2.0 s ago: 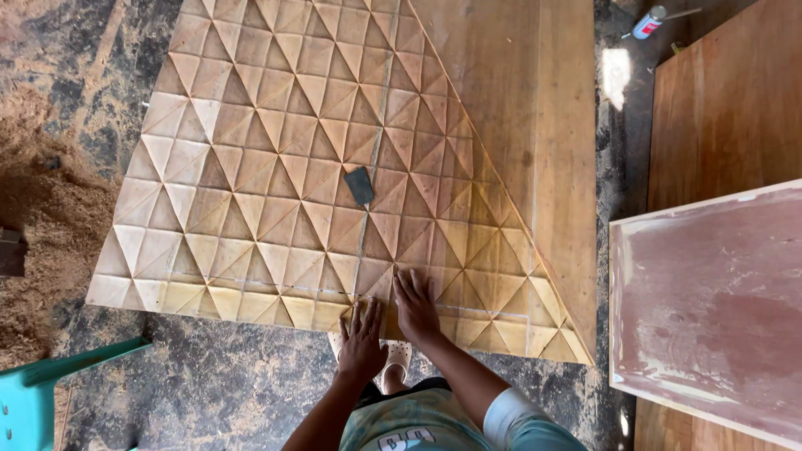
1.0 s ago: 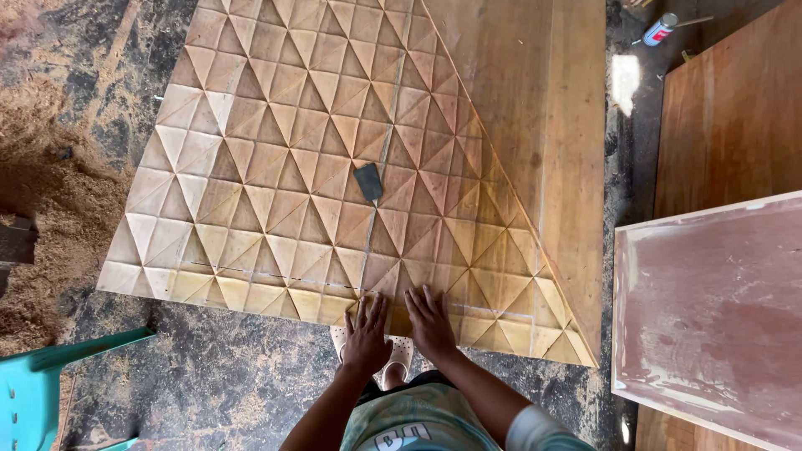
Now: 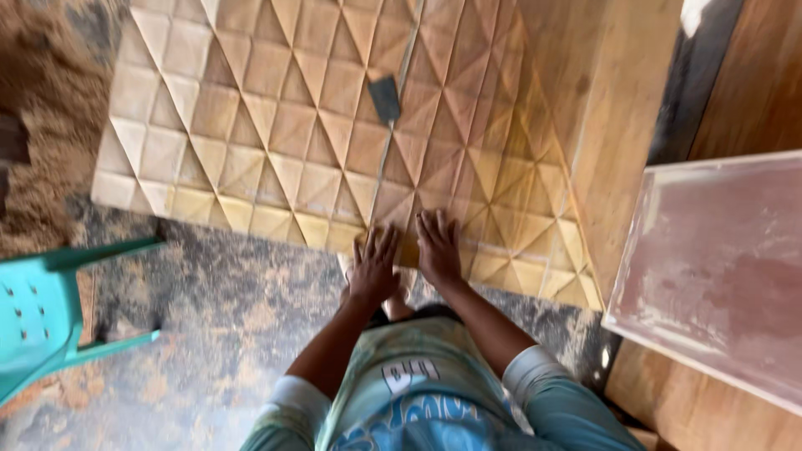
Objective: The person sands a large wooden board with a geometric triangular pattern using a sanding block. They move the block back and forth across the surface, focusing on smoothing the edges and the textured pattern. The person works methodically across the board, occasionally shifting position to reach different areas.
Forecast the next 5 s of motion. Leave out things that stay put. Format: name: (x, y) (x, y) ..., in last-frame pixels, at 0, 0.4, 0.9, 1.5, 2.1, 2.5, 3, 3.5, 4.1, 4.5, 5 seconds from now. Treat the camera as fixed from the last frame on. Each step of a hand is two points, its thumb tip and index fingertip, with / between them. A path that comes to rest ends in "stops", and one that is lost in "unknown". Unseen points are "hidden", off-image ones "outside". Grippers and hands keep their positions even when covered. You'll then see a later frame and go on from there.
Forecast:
small piece of sandpaper: (432, 219) (431, 222) (437, 231) (428, 198) (428, 201) (429, 194) (435, 220) (433, 208) (428, 236) (432, 236) (434, 215)
right hand: (422, 248)/(420, 224) (421, 244)/(420, 219) (422, 241)/(420, 218) (421, 233)/(420, 207) (420, 222)/(417, 202) (424, 223)/(419, 202) (426, 229)/(421, 208) (424, 228)/(421, 206) (408, 249)/(418, 221) (415, 257)/(421, 222) (416, 246)/(425, 215)

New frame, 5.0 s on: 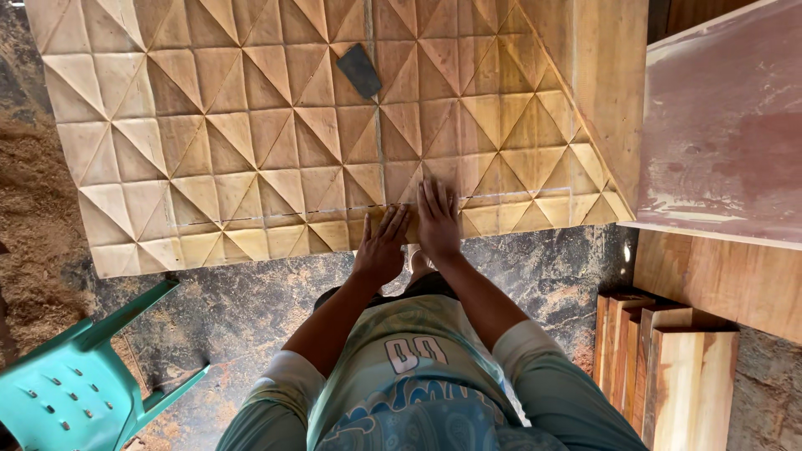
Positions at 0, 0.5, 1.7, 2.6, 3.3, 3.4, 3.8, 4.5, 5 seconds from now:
small piece of sandpaper: (432, 187) (429, 182) (429, 206) (427, 179) (431, 203) (427, 177) (450, 199) (448, 207) (441, 213)
left hand: (401, 251)/(407, 212) (396, 250)/(404, 212) (393, 248)/(403, 211) (392, 247)/(404, 210) (397, 244)/(405, 207) (395, 246)/(404, 208) (394, 246)/(404, 209) (393, 245)/(401, 209) (383, 245)/(375, 206)
right hand: (424, 223)/(423, 191) (419, 219)/(418, 189) (418, 213)/(420, 186) (420, 214)/(419, 184) (419, 231)/(421, 194) (415, 208)/(416, 177) (440, 237)/(435, 201) (450, 234)/(449, 202) (425, 240)/(425, 209)

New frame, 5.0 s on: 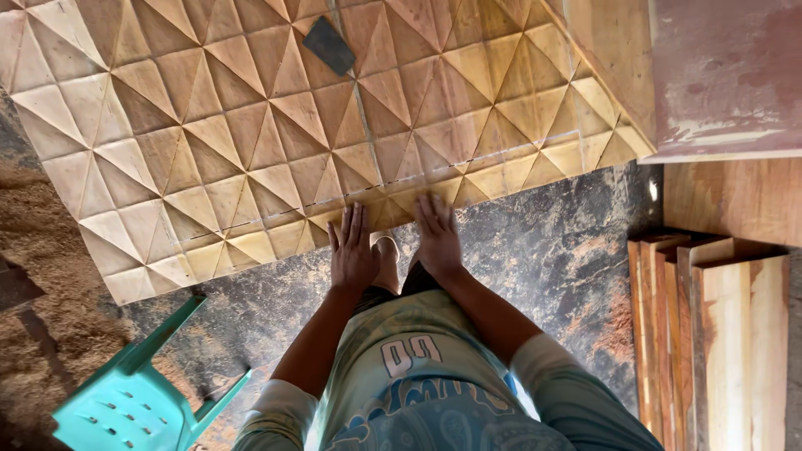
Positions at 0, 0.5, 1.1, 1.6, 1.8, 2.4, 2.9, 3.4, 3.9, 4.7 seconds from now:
small piece of sandpaper: (430, 203) (430, 197) (442, 199) (433, 182) (426, 173) (419, 147) (462, 187) (436, 184) (433, 184) (440, 190)
left hand: (376, 246)/(360, 209) (391, 241)/(386, 203) (389, 246)/(384, 206) (393, 252)/(385, 212) (402, 258)/(388, 218) (414, 256)/(394, 219) (427, 253)/(399, 218) (422, 250)/(408, 217) (417, 247)/(411, 212) (427, 239)/(413, 202)
right hand: (419, 233)/(412, 202) (426, 232)/(421, 200) (425, 233)/(432, 199) (436, 212)/(421, 183) (425, 203)/(416, 176) (423, 161)/(407, 141) (466, 206)/(446, 189) (449, 215)/(430, 193) (445, 221)/(428, 195) (432, 239)/(429, 196)

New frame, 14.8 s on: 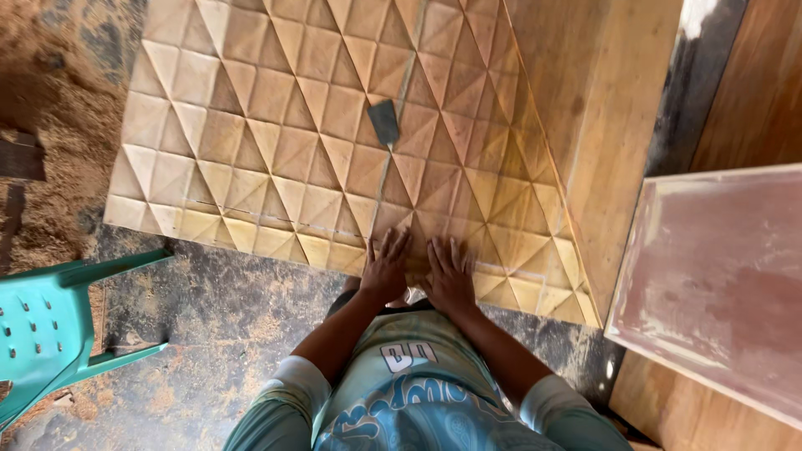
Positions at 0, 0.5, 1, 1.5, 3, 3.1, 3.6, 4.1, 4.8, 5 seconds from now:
small piece of sandpaper: (444, 247) (450, 234) (440, 247) (445, 234) (449, 222) (445, 233) (447, 233) (452, 220) (451, 228) (445, 242)
right hand: (415, 272)/(429, 239) (420, 266)/(441, 235) (420, 272)/(433, 237) (412, 267)/(434, 233) (411, 243)/(440, 221) (410, 245)/(440, 221) (409, 243)/(442, 220) (410, 246)/(442, 223) (408, 255)/(444, 232) (411, 249)/(445, 228)

